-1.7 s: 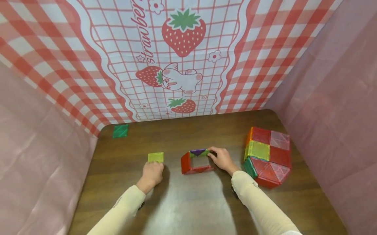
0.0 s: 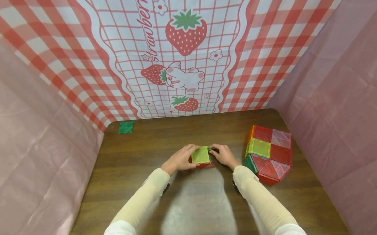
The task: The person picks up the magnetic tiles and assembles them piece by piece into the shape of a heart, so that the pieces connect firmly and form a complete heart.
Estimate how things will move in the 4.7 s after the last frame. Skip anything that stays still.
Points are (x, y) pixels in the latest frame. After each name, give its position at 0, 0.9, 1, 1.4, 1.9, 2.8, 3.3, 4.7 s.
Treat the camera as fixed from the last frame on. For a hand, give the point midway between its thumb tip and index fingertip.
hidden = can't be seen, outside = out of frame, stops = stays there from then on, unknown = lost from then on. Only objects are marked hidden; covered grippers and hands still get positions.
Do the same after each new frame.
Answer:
green square magnetic tile: (125, 128) (127, 127) (127, 127) (126, 129) (157, 155) (196, 148) (216, 154) (211, 156)
right hand: (213, 149) (212, 150) (212, 151) (213, 151) (212, 150) (243, 128) (280, 136) (290, 142)

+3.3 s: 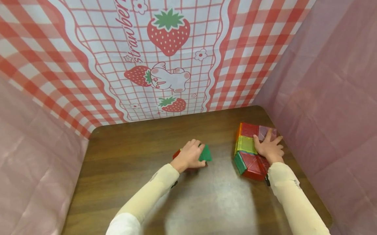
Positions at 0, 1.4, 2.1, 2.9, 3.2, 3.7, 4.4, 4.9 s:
yellow square magnetic tile: hidden (193, 156) (184, 152) hidden hidden hidden hidden hidden
green square magnetic tile: (205, 153) (201, 156) (191, 148) (183, 140) (181, 140) (179, 141) hidden hidden
small red trapezoid magnetic tile assembly: (187, 156) (193, 159) (182, 162) (182, 158) (184, 157) (185, 156) (180, 139) (179, 135)
large multicolored magnetic tile assembly: (256, 150) (256, 150) (244, 152) (221, 155) (214, 156) (210, 158) (200, 160) (190, 161)
left hand: (208, 153) (203, 155) (192, 147) (178, 143) (178, 144) (179, 147) (180, 141) (172, 158)
right hand: (266, 132) (276, 138) (258, 134) (233, 136) (226, 137) (222, 137) (220, 152) (200, 131)

